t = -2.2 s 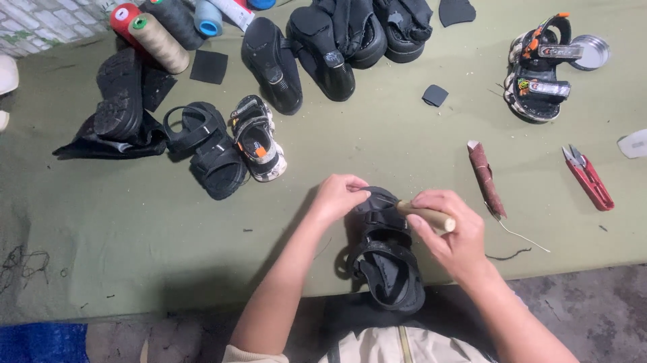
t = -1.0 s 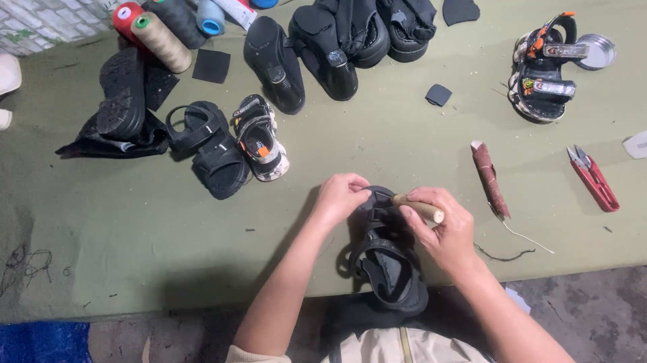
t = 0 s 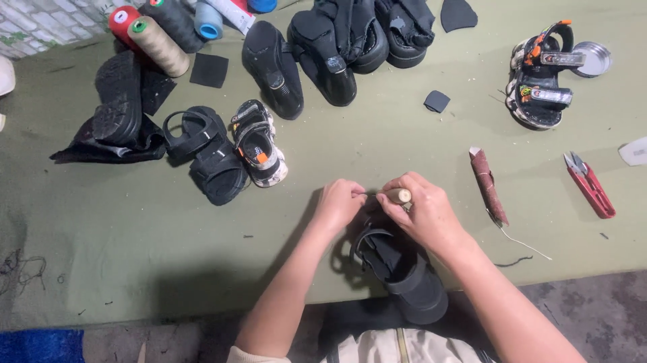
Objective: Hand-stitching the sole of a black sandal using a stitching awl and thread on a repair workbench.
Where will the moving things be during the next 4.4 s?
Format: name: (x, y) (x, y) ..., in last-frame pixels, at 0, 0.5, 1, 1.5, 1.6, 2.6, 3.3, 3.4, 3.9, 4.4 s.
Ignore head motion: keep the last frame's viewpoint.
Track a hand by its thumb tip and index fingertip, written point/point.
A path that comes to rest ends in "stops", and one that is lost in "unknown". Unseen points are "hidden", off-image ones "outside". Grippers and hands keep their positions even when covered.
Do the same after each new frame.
black strap sandal: (396, 257) (396, 255) (395, 259) (397, 261) (395, 259) (373, 209) (376, 210) stops
wooden-handled stitching awl: (398, 197) (399, 200) (399, 209) (397, 199) (406, 196) (417, 158) (424, 152) (431, 150) (400, 180) (402, 186)
black stitching thread: (510, 264) (511, 263) (511, 263) (511, 263) (511, 263) hidden (422, 202) (424, 206) hidden hidden
left hand: (362, 199)/(364, 194) (383, 245)/(369, 206) (383, 260)/(377, 224) (381, 256)/(373, 215) (373, 248)/(373, 211) (351, 187)/(363, 166) (358, 181)/(365, 170) stops
right hand: (382, 198)/(386, 191) (382, 201)/(388, 195) (381, 209)/(391, 202) (378, 202)/(383, 195) (388, 196)/(394, 189) (396, 158)/(405, 150) (412, 146)/(418, 145) (436, 133)/(434, 143) (406, 194)/(398, 183) (412, 189)/(404, 181)

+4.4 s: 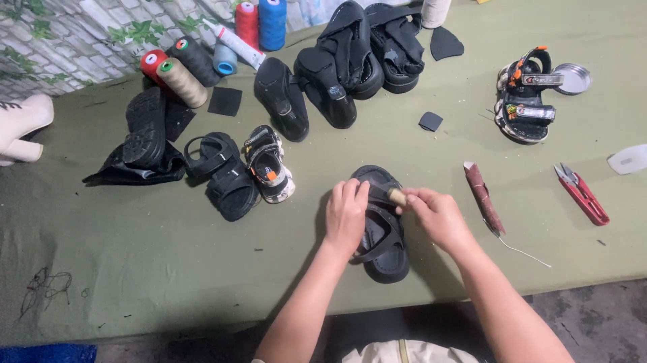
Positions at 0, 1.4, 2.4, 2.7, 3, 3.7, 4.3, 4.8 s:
black strap sandal: (380, 224) (375, 226) (358, 210) (354, 206) (352, 202) (349, 200) (361, 176) (359, 175)
wooden-handled stitching awl: (399, 198) (436, 213) (437, 220) (440, 214) (438, 216) (443, 231) (440, 233) (450, 220)
left hand: (362, 193)/(366, 184) (360, 192)/(372, 183) (353, 197)/(369, 173) (386, 219)/(377, 190) (382, 212)/(379, 181) (392, 225)/(383, 206) (367, 204)/(379, 177) (394, 225)/(385, 201)
right hand: (408, 200)/(401, 193) (449, 219)/(439, 204) (440, 230)/(441, 214) (441, 224)/(443, 208) (439, 224)/(439, 210) (449, 240)/(446, 231) (443, 238)/(441, 232) (454, 231)/(460, 226)

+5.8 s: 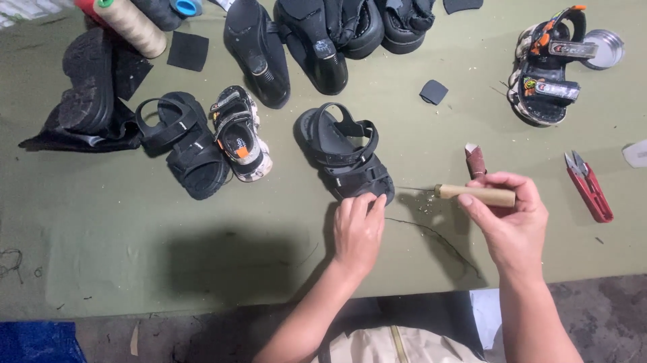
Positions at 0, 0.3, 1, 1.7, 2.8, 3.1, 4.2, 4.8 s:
black strap sandal: (346, 155) (345, 155) (348, 153) (349, 152) (350, 149) (355, 146) stops
wooden-handled stitching awl: (467, 194) (464, 183) (438, 175) (434, 172) (406, 187) (409, 180) (442, 189) (432, 193)
right hand: (463, 199)/(486, 182) (458, 188)/(473, 170) (431, 176)/(440, 161) (427, 174)/(434, 157) (397, 197)/(399, 178) (396, 190)/(407, 178) (430, 184)/(448, 186) (424, 194)/(437, 184)

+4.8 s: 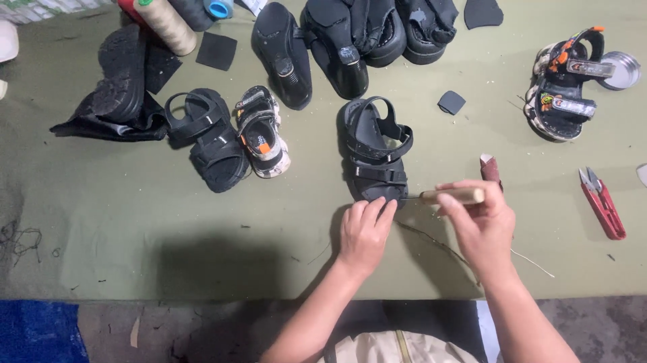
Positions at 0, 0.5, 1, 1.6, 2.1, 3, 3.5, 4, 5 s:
wooden-handled stitching awl: (448, 197) (440, 197) (425, 157) (420, 164) (460, 178) (460, 184) (463, 188) (459, 187) (458, 189)
right hand: (439, 197)/(452, 188) (425, 198)/(440, 186) (405, 153)/(425, 151) (406, 173)/(412, 159) (473, 168)/(475, 165) (473, 180)/(476, 172) (476, 184)/(476, 176) (470, 184)/(473, 176) (468, 186)/(474, 179)

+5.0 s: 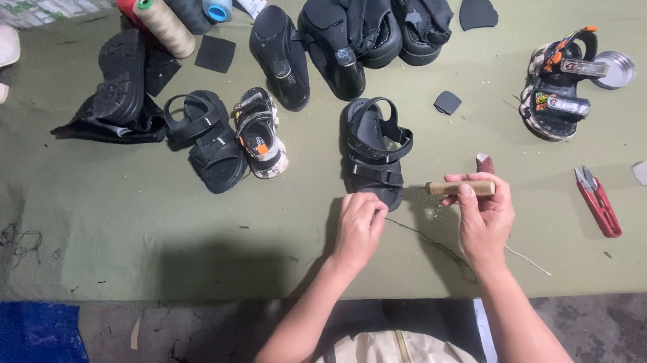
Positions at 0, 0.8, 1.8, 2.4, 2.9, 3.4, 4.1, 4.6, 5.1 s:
wooden-handled stitching awl: (455, 188) (449, 209) (459, 220) (467, 202) (433, 201) (467, 184) (459, 178) (454, 180) (456, 183)
left hand: (384, 209)/(384, 210) (382, 210)/(383, 211) (380, 209)/(382, 213) (383, 210)/(387, 204) (386, 208)/(390, 207) (392, 206)/(396, 206) stops
right hand: (465, 185)/(471, 177) (457, 214)/(468, 206) (467, 230)/(472, 220) (471, 202)/(483, 192) (426, 203)/(443, 183) (472, 181)/(488, 159) (463, 177)/(480, 152) (456, 180)/(472, 152) (458, 185)/(473, 157)

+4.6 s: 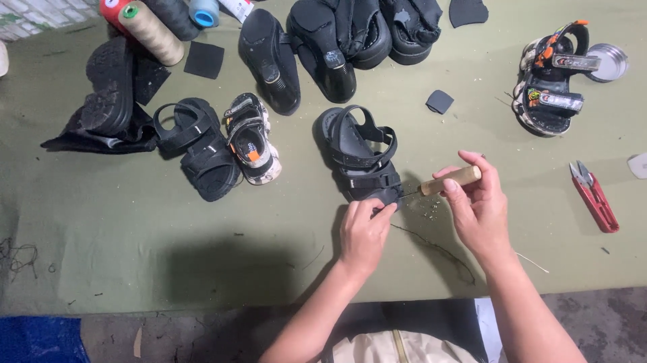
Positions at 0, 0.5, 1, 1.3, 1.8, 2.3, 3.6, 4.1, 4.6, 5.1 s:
wooden-handled stitching awl: (446, 183) (448, 185) (448, 185) (448, 185) (438, 190) (414, 195) (458, 197) (447, 196) stops
right hand: (448, 182)/(463, 154) (450, 187)/(464, 159) (451, 185)/(468, 157) (452, 184)/(467, 157) (439, 193)/(449, 162) (406, 207)/(408, 180) (455, 194)/(472, 182) (443, 195)/(458, 182) stops

